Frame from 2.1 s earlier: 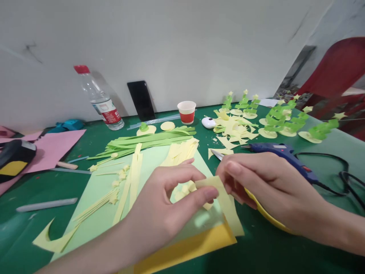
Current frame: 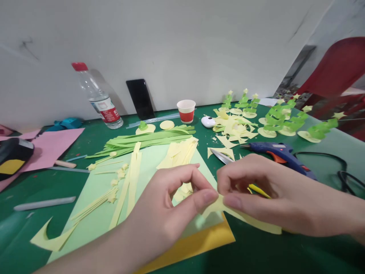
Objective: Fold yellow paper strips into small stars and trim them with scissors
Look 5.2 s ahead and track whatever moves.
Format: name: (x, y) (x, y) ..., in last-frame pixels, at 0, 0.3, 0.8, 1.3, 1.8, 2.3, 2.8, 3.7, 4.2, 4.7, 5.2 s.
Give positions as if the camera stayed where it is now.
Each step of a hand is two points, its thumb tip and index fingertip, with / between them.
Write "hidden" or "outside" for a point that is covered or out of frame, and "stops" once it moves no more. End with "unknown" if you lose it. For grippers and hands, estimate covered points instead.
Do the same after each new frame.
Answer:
yellow paper strip: (222, 205) (224, 202) (216, 186) (220, 199) (217, 184) (214, 194) (213, 194) (197, 191) (198, 192) (195, 189) (201, 197)
left hand: (213, 188)/(207, 214) (216, 189)/(203, 210) (205, 180)/(210, 191) (199, 187)/(207, 201) (208, 178)/(214, 194) (207, 176)/(204, 216) (217, 186)/(210, 183) (210, 173)/(208, 185) (209, 174)/(210, 189) (205, 172)/(207, 188) (212, 180)/(212, 197)
right hand: (223, 200)/(248, 218) (227, 199)/(246, 214) (216, 179)/(215, 188) (224, 185)/(226, 202) (209, 181)/(217, 184) (204, 202)/(221, 200) (207, 176)/(219, 191) (201, 182)/(206, 202) (205, 185)/(219, 211) (200, 204)/(203, 207) (206, 187)/(241, 220)

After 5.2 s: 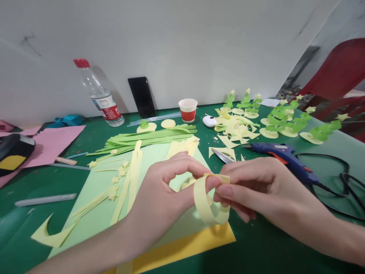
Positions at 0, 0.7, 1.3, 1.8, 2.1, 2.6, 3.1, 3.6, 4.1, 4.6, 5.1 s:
yellow paper strip: (204, 196) (206, 189) (202, 196) (202, 165) (207, 167) (212, 171) (218, 170) (214, 164) (219, 163) (220, 164) (222, 165)
left hand: (216, 179)/(216, 196) (214, 182)/(215, 183) (204, 175)/(211, 188) (215, 175)/(213, 191) (215, 173)/(211, 189) (215, 173)/(215, 196) (203, 180)/(223, 200) (213, 176)/(215, 192) (216, 180)/(221, 203) (219, 179)/(218, 206) (219, 179)/(218, 202)
right hand: (210, 187)/(245, 220) (210, 198)/(224, 193) (200, 196)/(213, 208) (207, 189)/(211, 212) (211, 182)/(216, 210) (213, 198)/(247, 230) (225, 198)/(250, 227) (214, 185)/(223, 187) (210, 182)/(227, 185) (206, 183)/(221, 189) (209, 174)/(217, 184)

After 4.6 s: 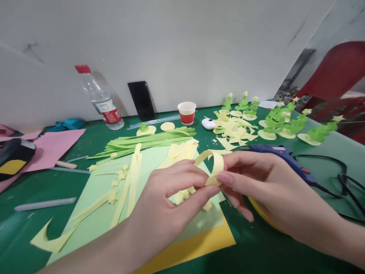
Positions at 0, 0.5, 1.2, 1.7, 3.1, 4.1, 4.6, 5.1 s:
yellow paper strip: (217, 167) (219, 168) (224, 165) (231, 176) (208, 168) (199, 167) (197, 169) (209, 168)
left hand: (217, 182)/(216, 208) (217, 182)/(215, 205) (211, 184)/(216, 215) (217, 191)/(220, 213) (212, 177)/(214, 190) (209, 170)/(212, 181) (209, 179)/(215, 186) (201, 174)/(211, 194)
right hand: (203, 186)/(218, 191) (206, 177)/(214, 187) (221, 173)/(213, 200) (223, 187)/(217, 199) (209, 181)/(214, 196) (222, 171)/(213, 180) (214, 182)/(215, 199) (211, 187)/(237, 212)

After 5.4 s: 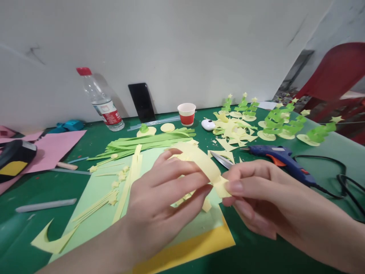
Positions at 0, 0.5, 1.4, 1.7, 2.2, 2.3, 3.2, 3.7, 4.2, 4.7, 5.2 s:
yellow paper strip: (212, 173) (219, 169) (218, 168) (217, 168) (217, 167) (218, 167) (213, 199) (201, 170) (197, 168) (199, 169) (196, 170)
left hand: (204, 179)/(214, 192) (200, 181)/(210, 200) (214, 179)/(213, 196) (211, 179)/(216, 196) (210, 182)/(216, 190) (208, 180)/(215, 189) (191, 171)/(210, 178) (209, 181)/(210, 197) (209, 173)/(211, 184) (211, 176)/(214, 187) (208, 180)/(213, 187)
right hand: (211, 190)/(234, 214) (214, 191)/(221, 200) (202, 177)/(206, 185) (202, 184)/(217, 192) (206, 183)/(216, 193) (209, 180)/(216, 195) (215, 172)/(211, 186) (212, 187)/(219, 196) (216, 172)/(210, 176) (228, 170)/(216, 190) (211, 179)/(215, 193)

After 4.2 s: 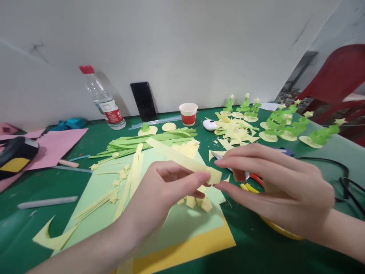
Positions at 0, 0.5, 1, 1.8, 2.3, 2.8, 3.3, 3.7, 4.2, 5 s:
yellow paper strip: (200, 168) (202, 169) (198, 169) (243, 183) (215, 162) (220, 168) (223, 167) (224, 166) (218, 191) (212, 159)
left hand: (212, 173)/(213, 184) (214, 176)/(217, 187) (211, 180)/(216, 187) (206, 183)/(221, 194) (210, 179)/(210, 204) (207, 177)/(216, 185) (213, 179)/(221, 185) (206, 179)/(205, 211) (202, 173)/(194, 205) (206, 174)/(214, 181)
right hand: (219, 172)/(213, 176) (232, 170)/(219, 191) (214, 179)/(218, 193) (219, 185)/(236, 215) (210, 190)/(219, 189) (210, 192)/(222, 193) (209, 191)/(215, 184) (208, 194)/(212, 192) (223, 175)/(200, 181) (215, 180)/(218, 195)

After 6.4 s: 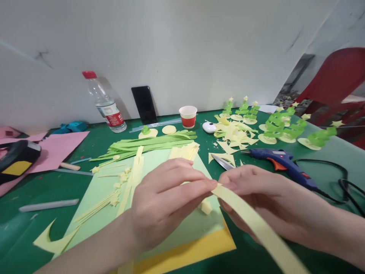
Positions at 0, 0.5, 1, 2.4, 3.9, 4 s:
yellow paper strip: (231, 198) (225, 167) (226, 155) (210, 163) (227, 185) (233, 191)
left hand: (203, 186)/(217, 197) (210, 186)/(211, 198) (201, 165)/(202, 178) (208, 177)/(209, 194) (213, 189)/(235, 190) (220, 194)/(237, 201)
right hand: (215, 185)/(239, 212) (209, 185)/(219, 197) (211, 183)/(229, 183) (198, 189)/(214, 195) (217, 193)/(233, 213) (223, 202)/(238, 220)

